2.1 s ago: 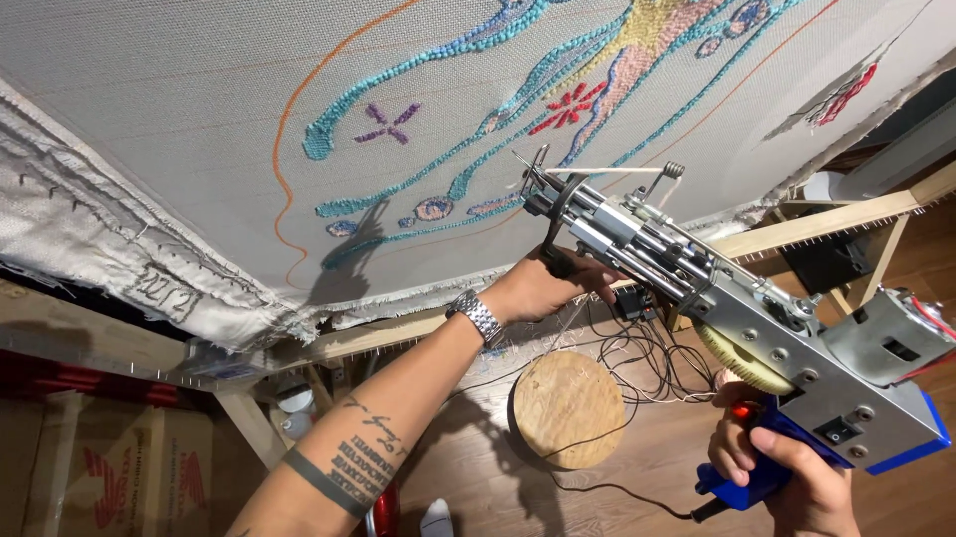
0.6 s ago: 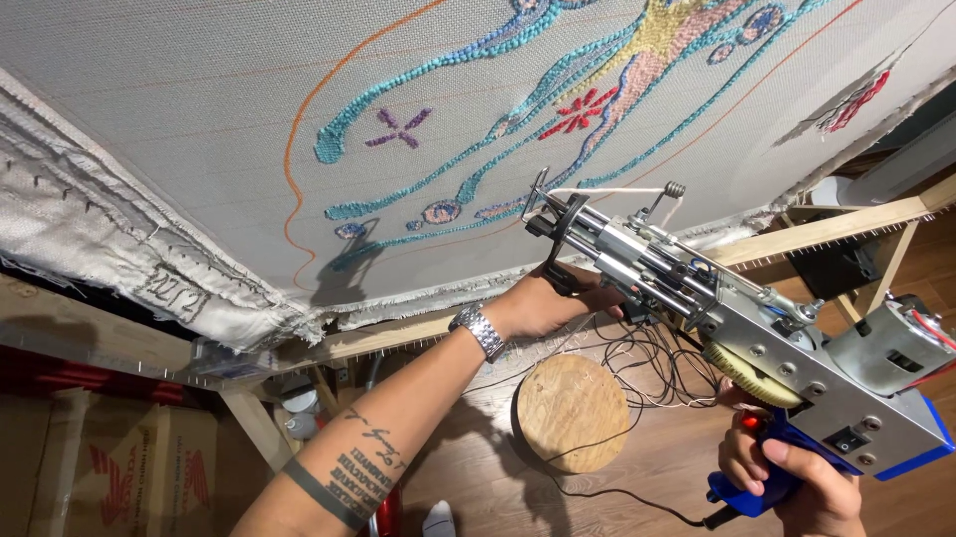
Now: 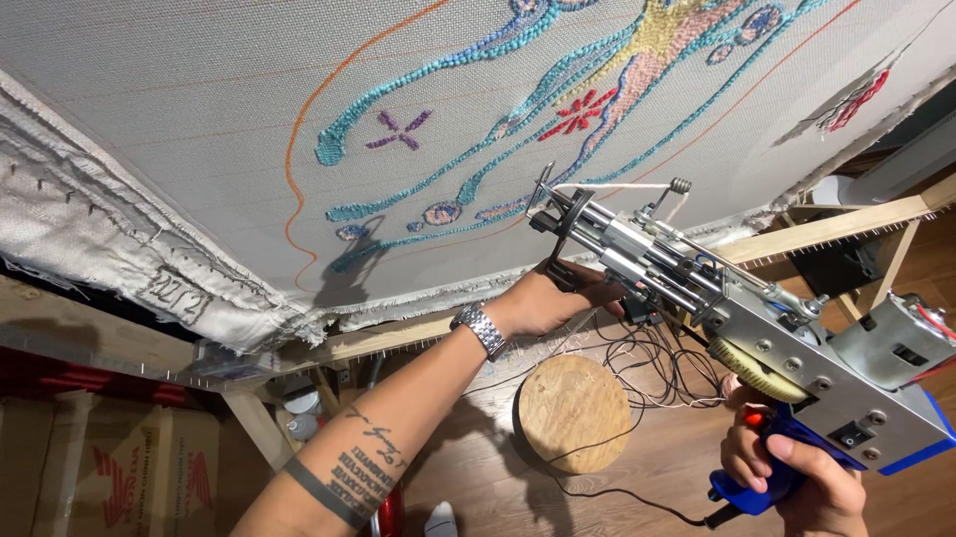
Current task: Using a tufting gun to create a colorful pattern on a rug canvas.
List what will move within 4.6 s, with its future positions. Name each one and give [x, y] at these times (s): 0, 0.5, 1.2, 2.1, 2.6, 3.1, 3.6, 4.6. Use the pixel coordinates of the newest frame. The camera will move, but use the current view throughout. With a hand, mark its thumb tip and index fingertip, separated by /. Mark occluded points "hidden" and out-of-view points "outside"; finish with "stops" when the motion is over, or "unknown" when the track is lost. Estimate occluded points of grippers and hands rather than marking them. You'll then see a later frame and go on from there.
silver and blue tufting gun: [759, 340] [758, 316] [754, 317] [723, 309] [718, 301] [725, 314] [722, 303] [604, 273]
pale pink yarn strand: [615, 186] [614, 177] [603, 181] [594, 140] [588, 133] [589, 145] [587, 134] [554, 101]
left hand: [617, 291]/[621, 312] [608, 290]/[616, 288] [595, 310]/[601, 315] [581, 257]/[571, 255] [574, 249]/[567, 247] [578, 263]/[574, 265] [576, 251]/[573, 254] [479, 183]/[448, 208]
right hand: [777, 443]/[733, 396] [784, 414]/[734, 385] [782, 416]/[739, 382] [720, 410]/[711, 357] [713, 400]/[706, 351] [722, 422]/[705, 380] [720, 405]/[704, 369] [574, 371]/[573, 336]

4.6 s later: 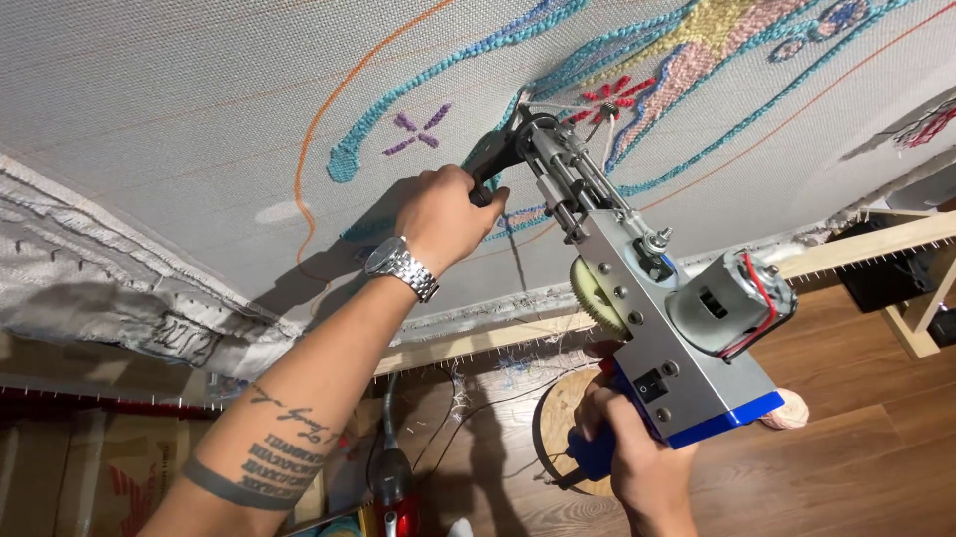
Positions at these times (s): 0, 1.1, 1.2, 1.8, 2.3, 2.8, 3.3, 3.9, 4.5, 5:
silver and blue tufting gun: [635, 291] [661, 282] [665, 283] [777, 339] [858, 375] [848, 378] [845, 368] [830, 372] [836, 378] [819, 361]
pale pink yarn strand: [583, 107] [640, 108] [651, 111] [645, 130] [712, 134] [714, 149] [725, 151] [702, 160] [706, 166] [683, 163]
left hand: [502, 193]/[469, 219] [517, 179]/[483, 206] [522, 180]/[487, 208] [636, 263]/[618, 255] [575, 216]/[596, 185] [540, 155]/[551, 159] [542, 163]/[542, 188] [541, 184]/[528, 182] [524, 137]/[522, 130] [549, 220]/[530, 233]
right hand: [603, 396]/[601, 358] [623, 396]/[630, 345] [627, 399]/[630, 349] [753, 480]/[756, 443] [820, 521]/[791, 454] [813, 532]/[786, 458] [817, 522]/[795, 459] [800, 523]/[785, 471] [808, 536]/[798, 457] [799, 522]/[780, 467]

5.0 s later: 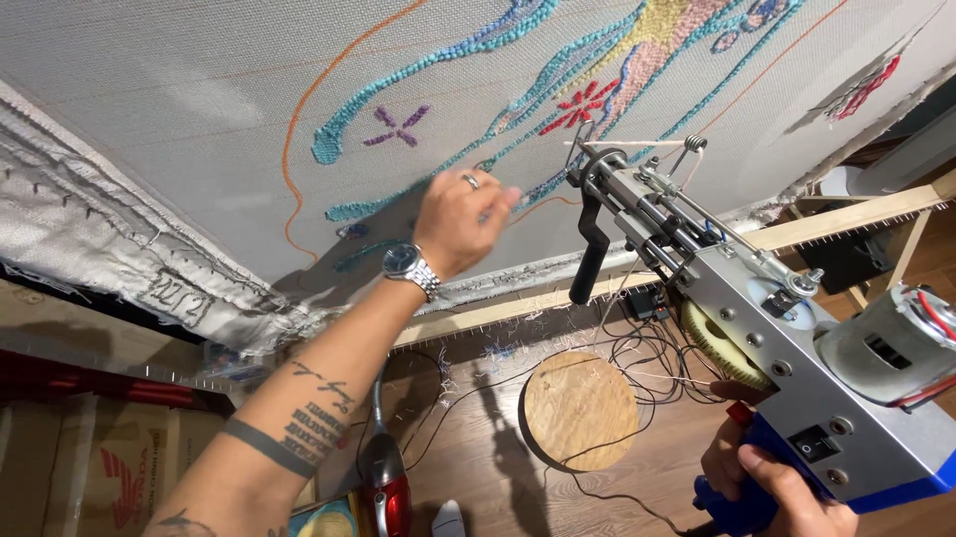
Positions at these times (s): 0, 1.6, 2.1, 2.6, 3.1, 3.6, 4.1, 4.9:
silver and blue tufting gun: [765, 316] [770, 329] [736, 344] [785, 386] [775, 430] [804, 409] [892, 380] [727, 336]
pale pink yarn strand: [639, 143] [611, 183] [627, 255] [564, 269] [548, 258] [551, 244] [625, 218] [550, 228]
left hand: [520, 199]/[503, 213] [644, 301]/[636, 300] [595, 326]/[603, 317] [598, 327]/[581, 350] [592, 339]/[569, 348] [601, 327]/[597, 328] [657, 336]/[670, 356] [576, 341]/[574, 336]
right hand: [751, 461]/[735, 415] [937, 416]/[853, 299] [911, 357]/[949, 303] [560, 291]/[553, 268] [536, 268]/[544, 273] [578, 254]/[581, 227] outside/[927, 432] [761, 434]/[754, 424]

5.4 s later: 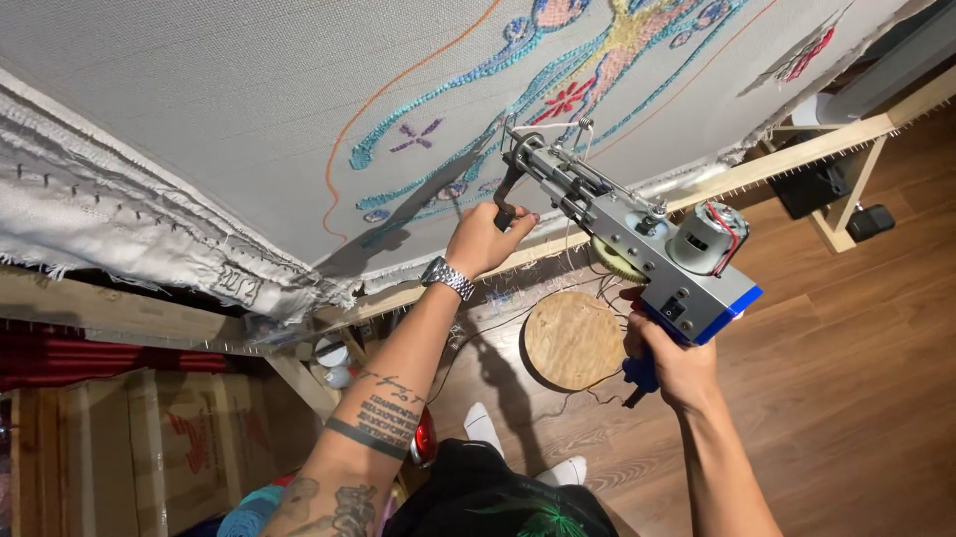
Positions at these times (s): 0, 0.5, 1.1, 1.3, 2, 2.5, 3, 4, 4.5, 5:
silver and blue tufting gun: [639, 243] [635, 244] [626, 239] [618, 236] [566, 226] [564, 230] [559, 235] [569, 230] [579, 236] [647, 256]
pale pink yarn strand: [550, 125] [551, 123] [546, 119] [542, 112] [534, 116] [552, 118] [554, 124] [571, 120] [576, 134] [562, 135]
left hand: [532, 220]/[525, 216] [532, 220]/[525, 215] [524, 218]/[517, 215] [519, 209]/[511, 211] [451, 157]/[442, 153] [446, 157]/[434, 143] [451, 148]/[429, 144] [460, 138]/[435, 137] [461, 155]/[445, 157] [555, 226]/[557, 224]
right hand: [635, 318]/[635, 323] [630, 315]/[629, 313] [620, 313]/[619, 317] [610, 305]/[609, 309] [561, 308]/[576, 299] [557, 297]/[549, 293] [542, 305]/[539, 308] [548, 300]/[546, 282] [565, 310]/[569, 299] [650, 341]/[653, 327]

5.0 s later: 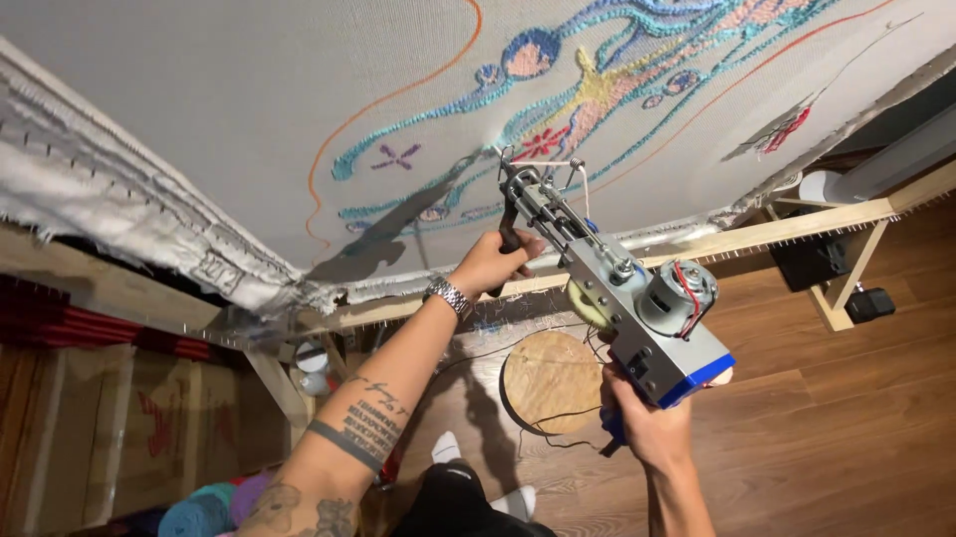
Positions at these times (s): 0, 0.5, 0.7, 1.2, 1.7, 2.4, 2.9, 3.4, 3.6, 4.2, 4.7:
silver and blue tufting gun: [620, 291] [644, 301] [647, 299] [654, 304] [652, 308] [727, 326] [731, 364] [820, 427] [832, 436] [864, 465] [861, 465]
pale pink yarn strand: [550, 164] [515, 157] [514, 151] [519, 159] [577, 177] [602, 194] [599, 237] [674, 279] [691, 280] [703, 296] [711, 298]
left hand: [535, 251]/[540, 250] [479, 169]/[495, 138] [486, 154]/[494, 134] [496, 153]/[498, 146] [487, 178]/[498, 134] [592, 316]/[594, 276] [619, 315]/[633, 307] [671, 365]/[679, 372] [686, 371]/[685, 379] [702, 410]/[713, 414] [689, 404]/[694, 420]
right hand: [611, 376]/[617, 363] [640, 382]/[641, 357] [643, 380]/[644, 358] [646, 389]/[646, 358] [647, 394]/[649, 363] [734, 422]/[728, 394] [775, 475]/[762, 441] outside/[836, 504] outside/[841, 509] outside/[874, 526] outside/[881, 506]

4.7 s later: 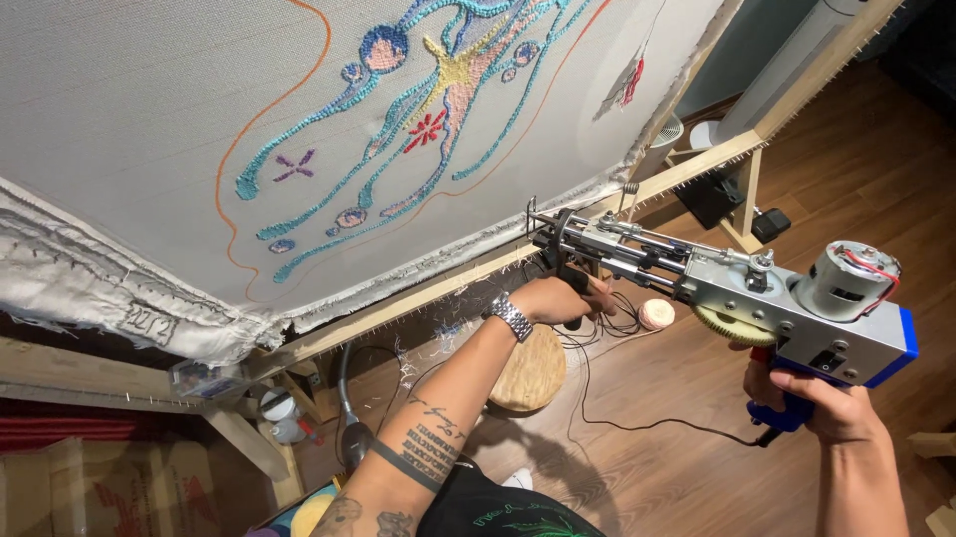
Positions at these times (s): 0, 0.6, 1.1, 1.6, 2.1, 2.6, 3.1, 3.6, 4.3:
silver and blue tufting gun: [739, 303] [735, 290] [724, 279] [681, 271] [535, 243] [437, 270] [442, 280] [449, 261] [530, 253]
pale pink yarn strand: [590, 206] [596, 201] [576, 185] [537, 186] [449, 146] [657, 314] [693, 144] [625, 110] [390, 184]
left hand: [602, 304]/[612, 318] [602, 308]/[599, 310] [606, 284]/[614, 285] [584, 268]/[586, 282] [483, 243]/[484, 248] [385, 256]/[384, 271] [390, 276]/[390, 294] [395, 266]/[381, 295] [434, 246]/[435, 251]
right hand: [782, 381]/[763, 331] [776, 376]/[752, 342] [760, 362]/[728, 326] [780, 381]/[711, 319] [596, 320]/[599, 312] [723, 328]/[724, 332] [710, 79]/[686, 86] [680, 150]/[696, 141] [542, 321]/[547, 316]

